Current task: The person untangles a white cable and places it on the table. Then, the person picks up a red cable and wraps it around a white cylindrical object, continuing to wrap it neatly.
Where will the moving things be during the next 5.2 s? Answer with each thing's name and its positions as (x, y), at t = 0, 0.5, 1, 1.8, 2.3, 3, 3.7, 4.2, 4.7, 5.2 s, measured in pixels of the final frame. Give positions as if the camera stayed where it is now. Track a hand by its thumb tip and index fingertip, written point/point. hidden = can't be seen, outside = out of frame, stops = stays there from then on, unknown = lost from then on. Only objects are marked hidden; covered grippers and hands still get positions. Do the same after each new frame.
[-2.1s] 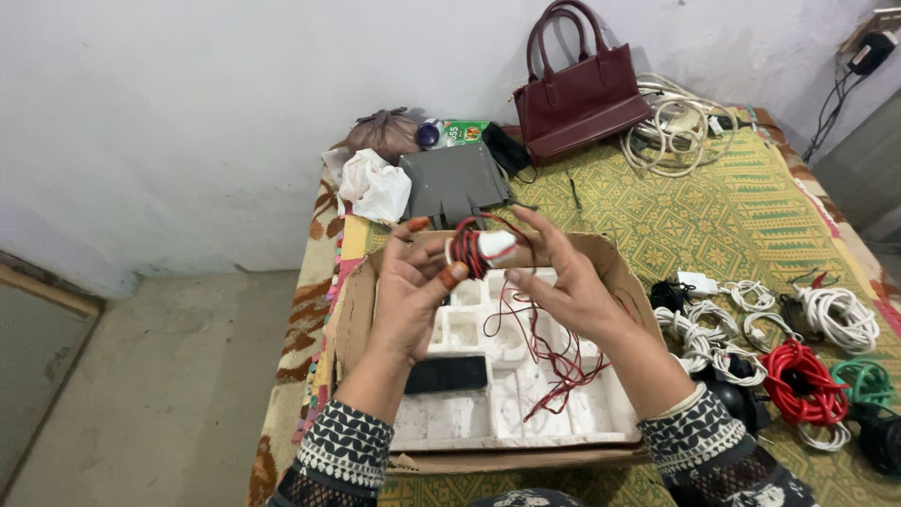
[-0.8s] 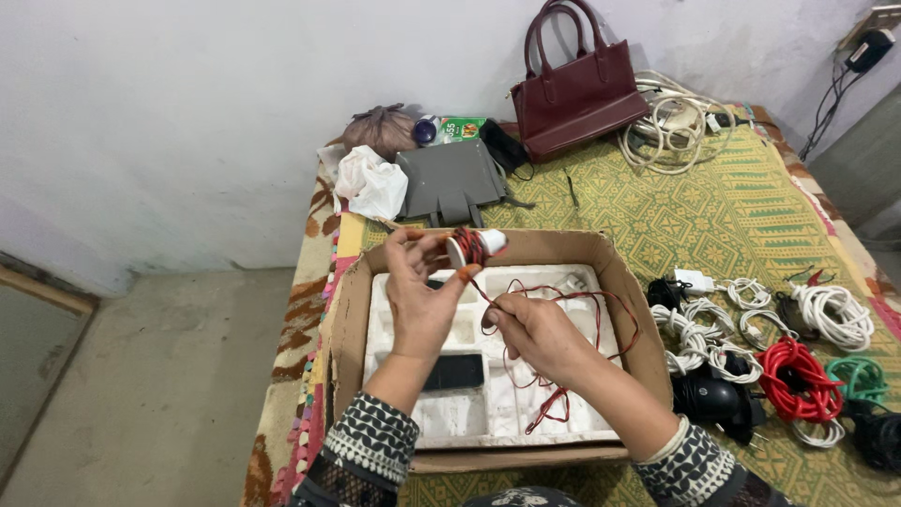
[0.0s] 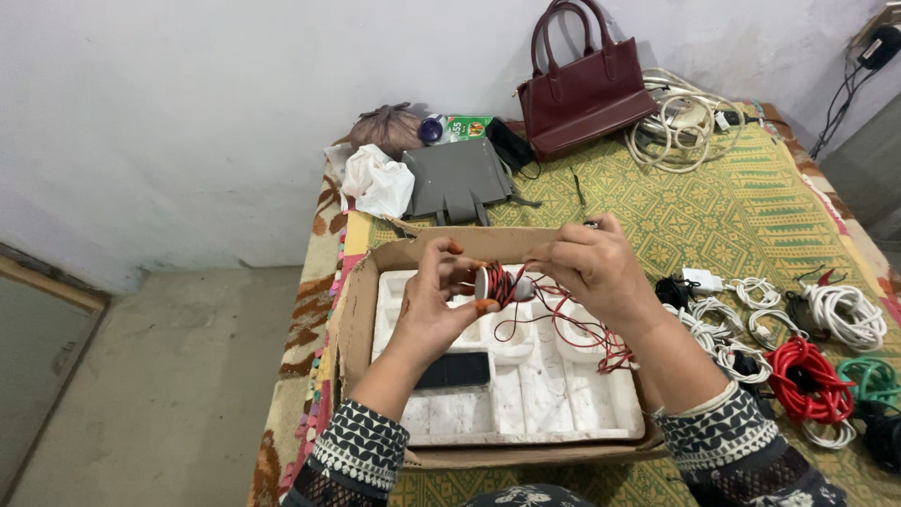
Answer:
white bulb holder with red and black cable: (498, 286) (524, 311) (512, 277) (509, 272) (501, 262) (454, 229) (338, 208) (413, 212) (395, 188) (468, 229)
left hand: (498, 308)/(461, 253) (505, 336)/(481, 268) (495, 297)/(465, 249) (493, 281)/(466, 251) (487, 275)/(459, 252) (438, 240)/(413, 227) (327, 225)/(298, 223) (405, 233)/(368, 218) (384, 209)/(345, 194) (457, 248)/(424, 226)
right hand: (533, 269)/(540, 261) (538, 283)/(524, 278) (533, 286)/(521, 275) (506, 296)/(490, 292) (499, 294)/(486, 297) (506, 296)/(502, 287) (587, 256)/(598, 256) (494, 330)/(496, 299) (519, 381)/(522, 310) (468, 307)/(464, 283)

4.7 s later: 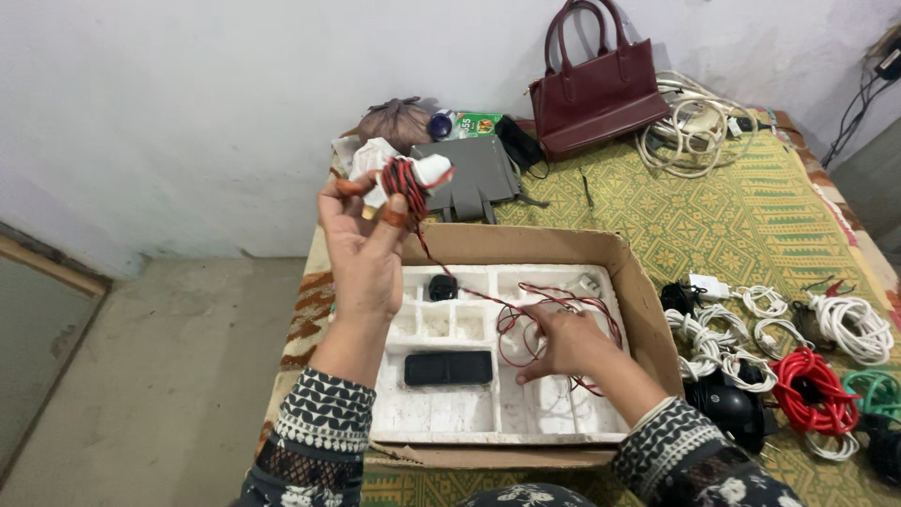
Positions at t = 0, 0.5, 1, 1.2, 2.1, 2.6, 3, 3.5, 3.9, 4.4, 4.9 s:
white bulb holder with red and black cable: (408, 180) (478, 225) (461, 240) (467, 248) (501, 285) (525, 321) (537, 317) (511, 268) (484, 239) (474, 247) (472, 268)
left hand: (396, 201)/(358, 184) (468, 244)/(435, 220) (462, 255)/(421, 234) (474, 266)/(433, 241) (504, 312)/(465, 229) (516, 347)/(470, 221) (524, 336)/(467, 214) (504, 292)/(422, 207) (477, 262)/(401, 199) (483, 262)/(414, 212) (483, 283)/(433, 225)
right hand: (520, 379)/(526, 309) (475, 303)/(471, 279) (491, 319)/(487, 310) (502, 307)/(509, 299) (524, 281)/(524, 261) (536, 280)/(531, 268) (531, 274)/(524, 275) (504, 290)/(503, 277) (490, 309)/(491, 316) (497, 317)/(498, 316) (514, 286)/(518, 280)

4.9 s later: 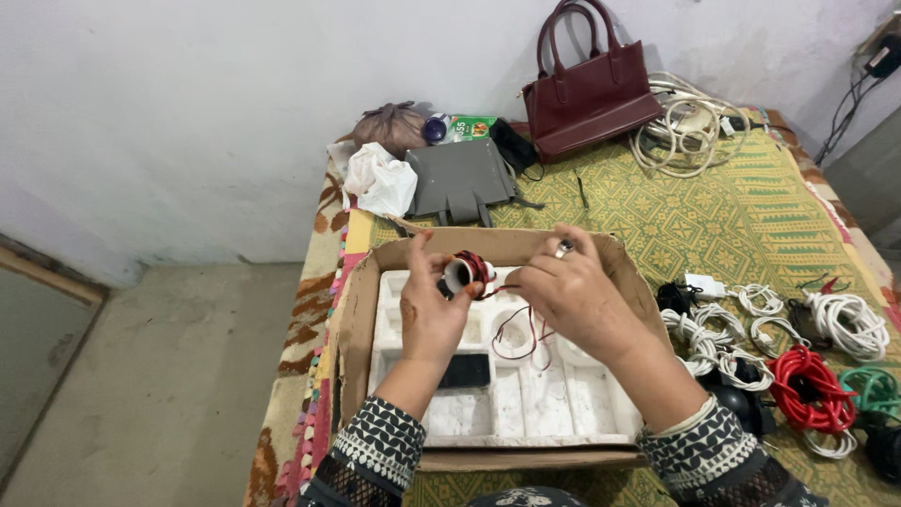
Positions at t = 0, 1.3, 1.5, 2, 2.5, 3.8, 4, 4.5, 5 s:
white bulb holder with red and black cable: (470, 273) (508, 312) (505, 305) (497, 286) (475, 279) (443, 242) (446, 241) (454, 241) (451, 235)
left hand: (481, 288)/(430, 231) (489, 321)/(486, 239) (490, 316)/(481, 238) (478, 292)/(451, 229) (456, 285)/(433, 236) (426, 254)/(391, 214) (430, 255)/(392, 212) (440, 254)/(400, 210) (437, 249)/(399, 209)
right hand: (512, 291)/(516, 285) (521, 295)/(514, 280) (522, 296)/(510, 283) (510, 309)/(498, 290) (524, 280)/(520, 269) (516, 299)/(523, 266) (502, 309)/(516, 248) (505, 302)/(502, 301) (509, 309)/(514, 274)

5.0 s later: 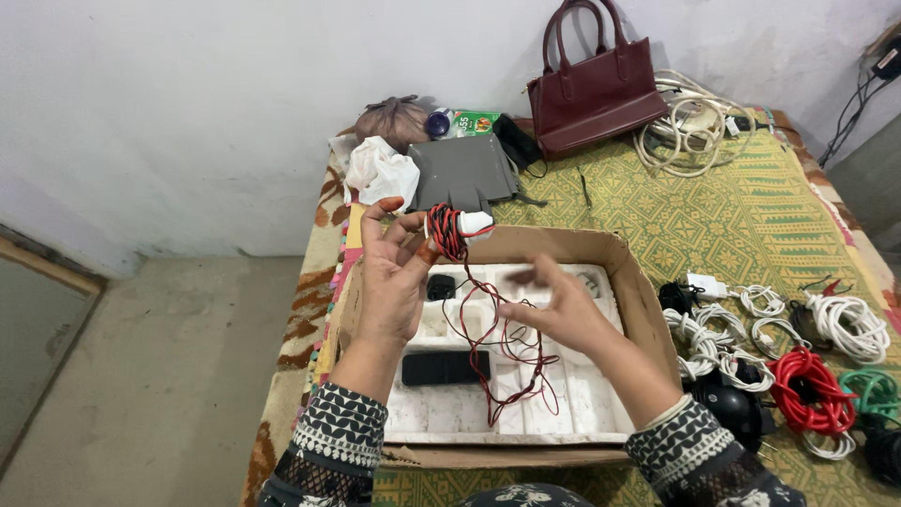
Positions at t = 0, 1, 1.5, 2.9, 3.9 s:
white bulb holder with red and black cable: (452, 228) (450, 222) (470, 234) (468, 261) (507, 306)
left hand: (437, 242)/(400, 202) (436, 236)/(398, 193) (455, 246)/(418, 203) (467, 276)/(427, 244) (493, 320)/(465, 264)
right hand: (509, 304)/(514, 270) (545, 285)/(533, 287) (498, 290)/(512, 222) (493, 315)/(496, 306) (524, 286)/(519, 273)

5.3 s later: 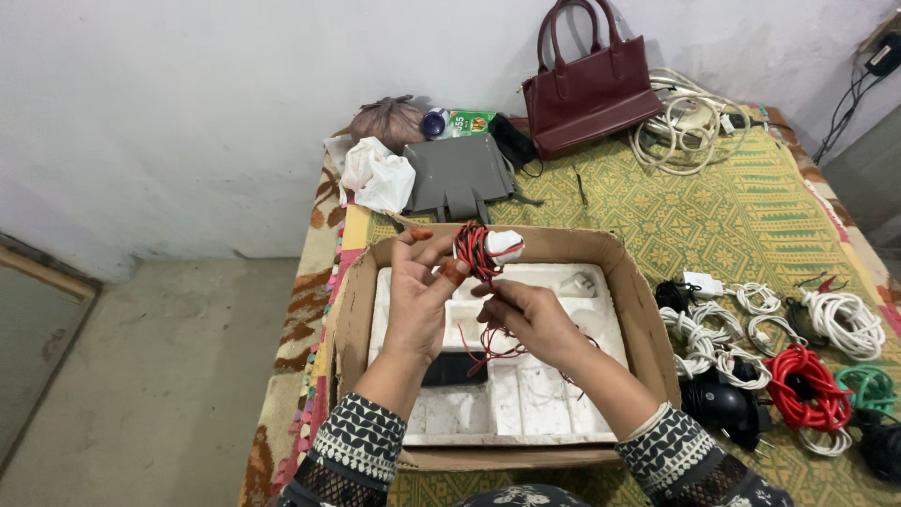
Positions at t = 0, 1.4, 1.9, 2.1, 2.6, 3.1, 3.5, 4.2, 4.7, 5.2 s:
white bulb holder with red and black cable: (481, 249) (476, 276) (502, 292) (505, 295) (512, 306) (496, 298) (475, 300) (444, 258) (426, 250) (394, 238)
left hand: (467, 265)/(432, 232) (480, 288)/(439, 249) (490, 305)/(468, 264) (493, 310)/(469, 264) (501, 318)/(481, 260) (495, 316)/(459, 253) (469, 319)/(444, 258) (437, 271)/(406, 233) (419, 267)/(388, 227) (385, 247)/(353, 225)
right hand: (492, 305)/(478, 296) (520, 285)/(528, 274) (524, 286)/(525, 283) (523, 287)/(523, 283) (528, 293)/(525, 292) (534, 293)/(522, 282) (570, 250)/(560, 242) (533, 301)/(517, 268) (504, 311)/(491, 275) (540, 307)/(540, 288)

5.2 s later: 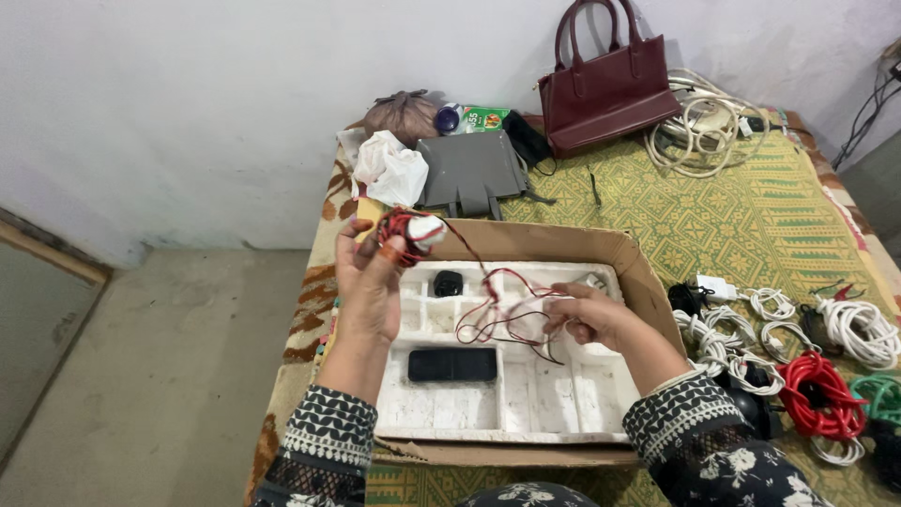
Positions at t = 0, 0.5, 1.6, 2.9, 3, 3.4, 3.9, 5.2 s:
white bulb holder with red and black cable: (408, 234) (462, 253) (345, 205) (444, 242) (454, 253) (491, 277) (521, 293) (460, 250)
left hand: (399, 242)/(368, 219) (455, 267)/(425, 223) (324, 220)/(305, 201) (434, 256)/(401, 221) (449, 264)/(416, 228) (486, 290)/(453, 245) (509, 318)/(482, 251) (478, 271)/(426, 243)
right hand: (552, 308)/(552, 290) (511, 286)/(493, 267) (595, 301)/(595, 296) (527, 278)/(524, 268) (528, 292)/(529, 241) (550, 264)/(542, 254) (535, 266)/(525, 263) (504, 308)/(508, 309)

